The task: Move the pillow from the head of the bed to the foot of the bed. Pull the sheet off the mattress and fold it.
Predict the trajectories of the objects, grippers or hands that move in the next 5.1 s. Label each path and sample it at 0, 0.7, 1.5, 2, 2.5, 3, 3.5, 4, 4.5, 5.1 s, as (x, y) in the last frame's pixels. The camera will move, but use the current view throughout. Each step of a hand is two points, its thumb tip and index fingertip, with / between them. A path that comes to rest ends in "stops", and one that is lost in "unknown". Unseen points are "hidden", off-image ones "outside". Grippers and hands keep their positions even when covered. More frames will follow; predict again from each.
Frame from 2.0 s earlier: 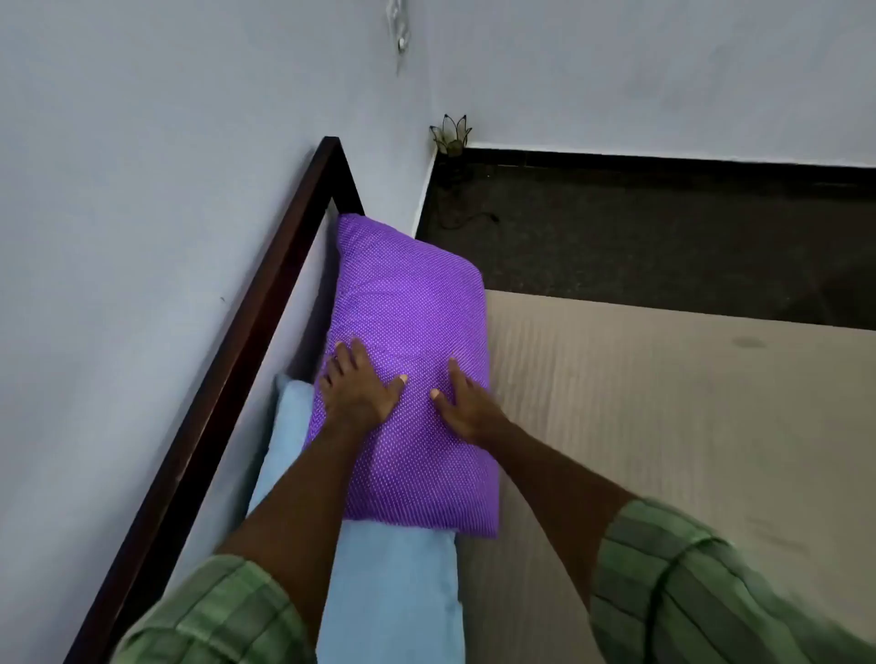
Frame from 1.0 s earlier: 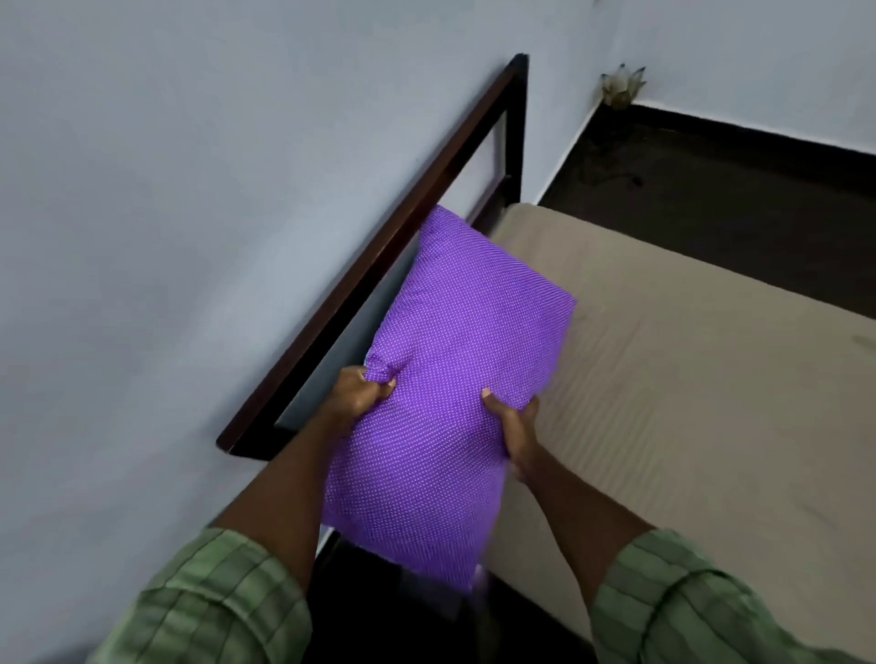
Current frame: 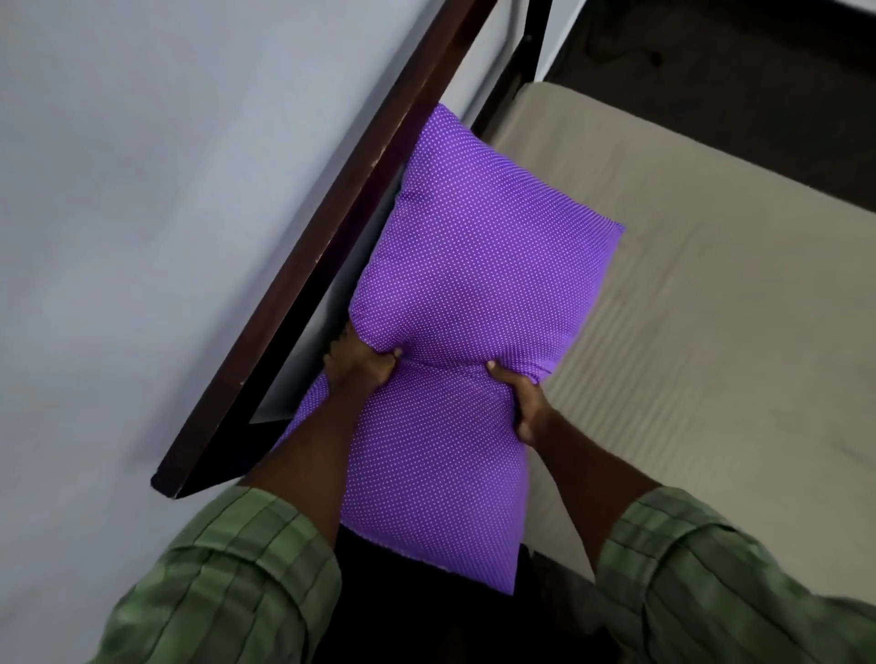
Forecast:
purple dotted pillow: (452, 356) (605, 454) outside outside outside outside outside outside stops
left hand: (403, 347)/(358, 325) (591, 512)/(513, 446) outside outside outside outside outside outside outside (402, 523)/(402, 499)
right hand: (480, 367)/(493, 366) (782, 649)/(809, 625) unknown

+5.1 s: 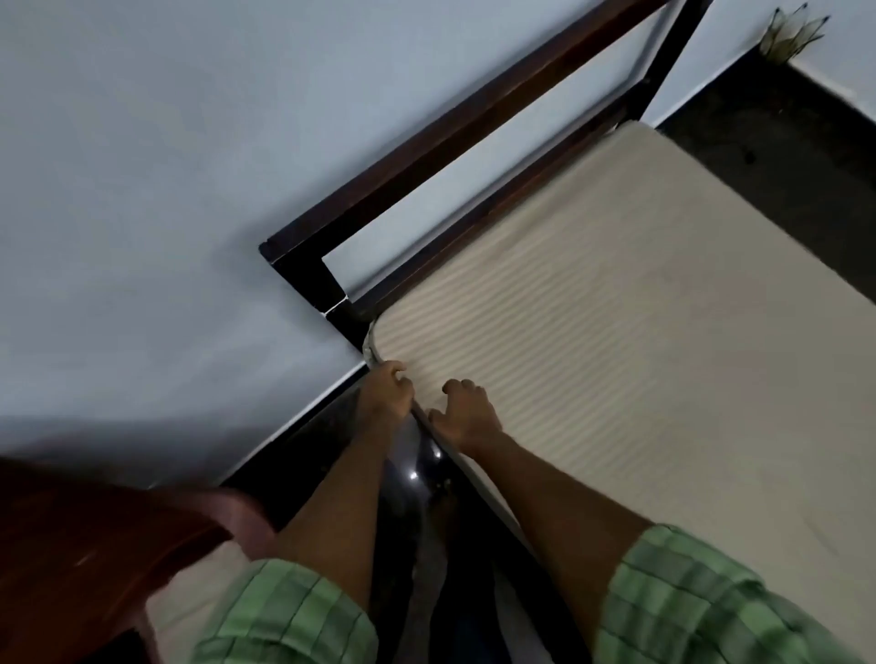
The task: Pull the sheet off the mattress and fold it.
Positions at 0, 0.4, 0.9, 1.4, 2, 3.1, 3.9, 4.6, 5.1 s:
beige striped bed sheet: (712, 411) (551, 332) (527, 340) (561, 361) (595, 378) (684, 447) (684, 447) outside outside
left hand: (401, 387)/(405, 376) (385, 350)/(374, 352) (382, 355)/(387, 354) (406, 346)/(395, 346) (412, 342)/(410, 341) outside outside outside outside
right hand: (430, 412)/(447, 394) (391, 380)/(419, 368) (390, 373)/(400, 378) (411, 389)/(440, 382) (435, 378)/(445, 371) outside outside outside outside

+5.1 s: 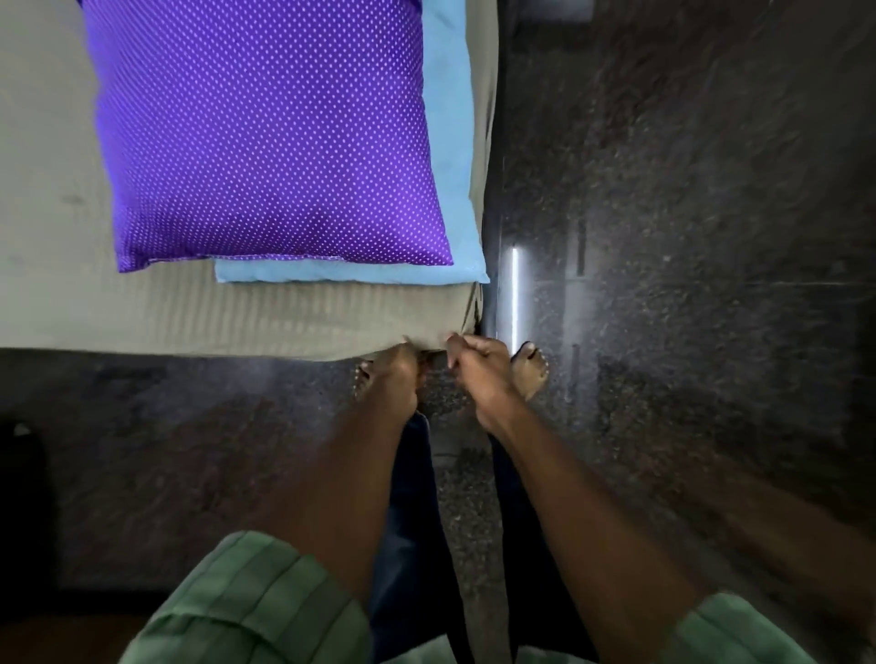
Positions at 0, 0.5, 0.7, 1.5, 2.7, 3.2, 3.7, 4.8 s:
beige striped bed sheet: (62, 205) outside outside outside outside outside outside outside
left hand: (400, 332)/(427, 354) (369, 329)/(389, 331) (355, 346)/(387, 360) (336, 335)/(354, 318) (525, 270)/(552, 277) outside outside outside
right hand: (449, 339)/(453, 366) (426, 314)/(425, 316) (447, 340)/(436, 330) (447, 298)/(428, 294) (584, 279)/(576, 263) outside outside outside

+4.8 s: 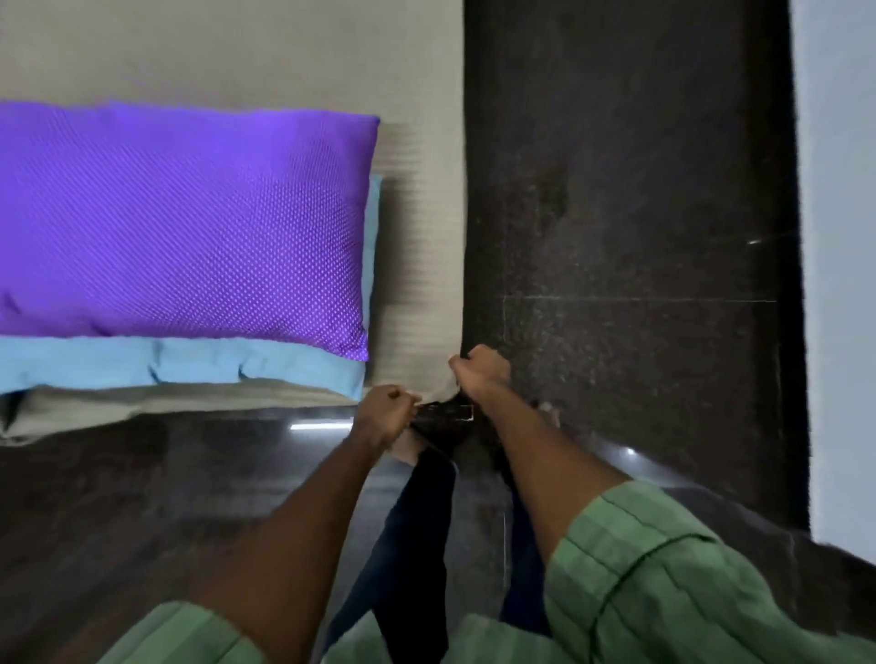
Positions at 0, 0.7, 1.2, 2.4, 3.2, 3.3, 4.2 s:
beige striped bed sheet: (246, 55) (412, 152) (406, 146) (331, 45) (236, 10) stops
left hand: (418, 396)/(419, 414) (402, 372)/(422, 379) (393, 366)/(398, 353) (393, 348)/(404, 339) (489, 118)/(490, 137) (502, 51)/(500, 70) outside
right hand: (453, 357)/(468, 366) (431, 346)/(441, 355) (403, 330)/(412, 339) (463, 348)/(451, 348) (498, 114)/(494, 111) (527, 42)/(515, 44) outside

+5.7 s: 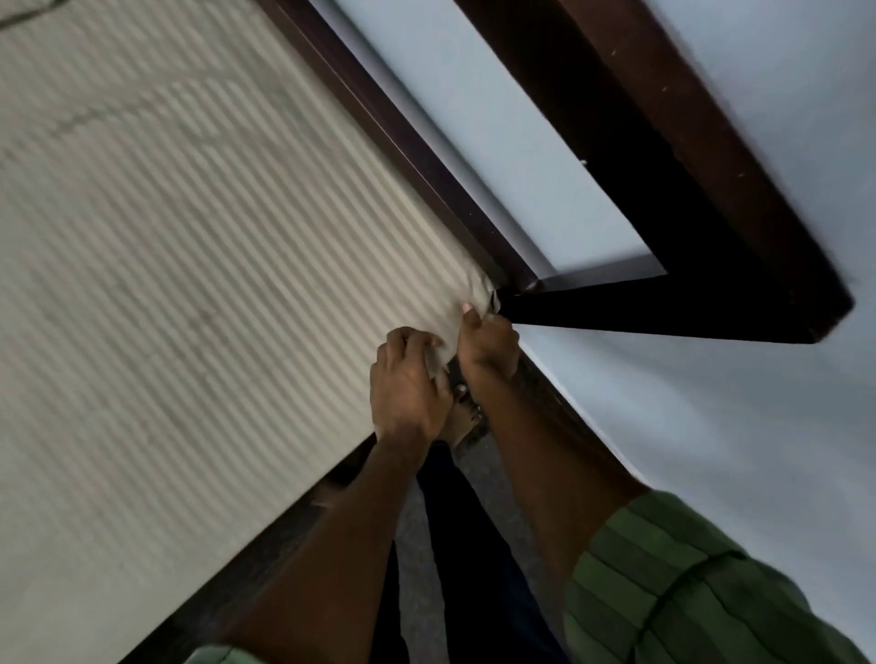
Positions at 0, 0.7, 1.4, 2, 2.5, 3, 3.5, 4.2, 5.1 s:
beige striped bed sheet: (178, 301) (210, 289) (188, 281) (164, 295) (137, 329) (92, 366) (118, 408) (15, 517) outside
left hand: (441, 373)/(435, 347) (459, 377)/(445, 341) (403, 342)/(421, 299) (384, 412)/(377, 375) (411, 366)/(405, 338) (393, 421)/(372, 370) (255, 555)/(257, 517) outside outside
right hand: (471, 303)/(479, 323) (476, 310)/(477, 335) (427, 348)/(446, 335) (431, 325)/(424, 305) (455, 315)/(422, 321) (432, 349)/(425, 347) (287, 515)/(298, 507) outside outside

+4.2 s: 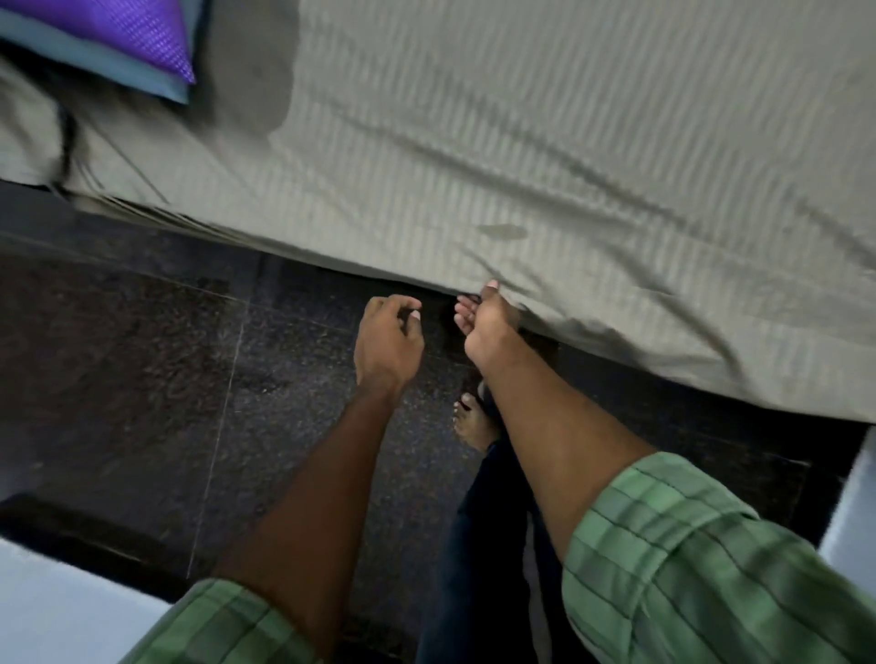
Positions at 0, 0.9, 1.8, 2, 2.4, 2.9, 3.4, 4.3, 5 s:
beige striped bed sheet: (547, 151) (493, 77) (551, 20) (551, 20) (551, 20) outside outside outside outside
left hand: (413, 316)/(417, 308) (382, 105)/(360, 145) outside outside outside outside outside outside outside
right hand: (490, 283)/(465, 296) (496, 195)/(469, 203) (459, 14)/(459, 16) outside outside outside outside outside outside

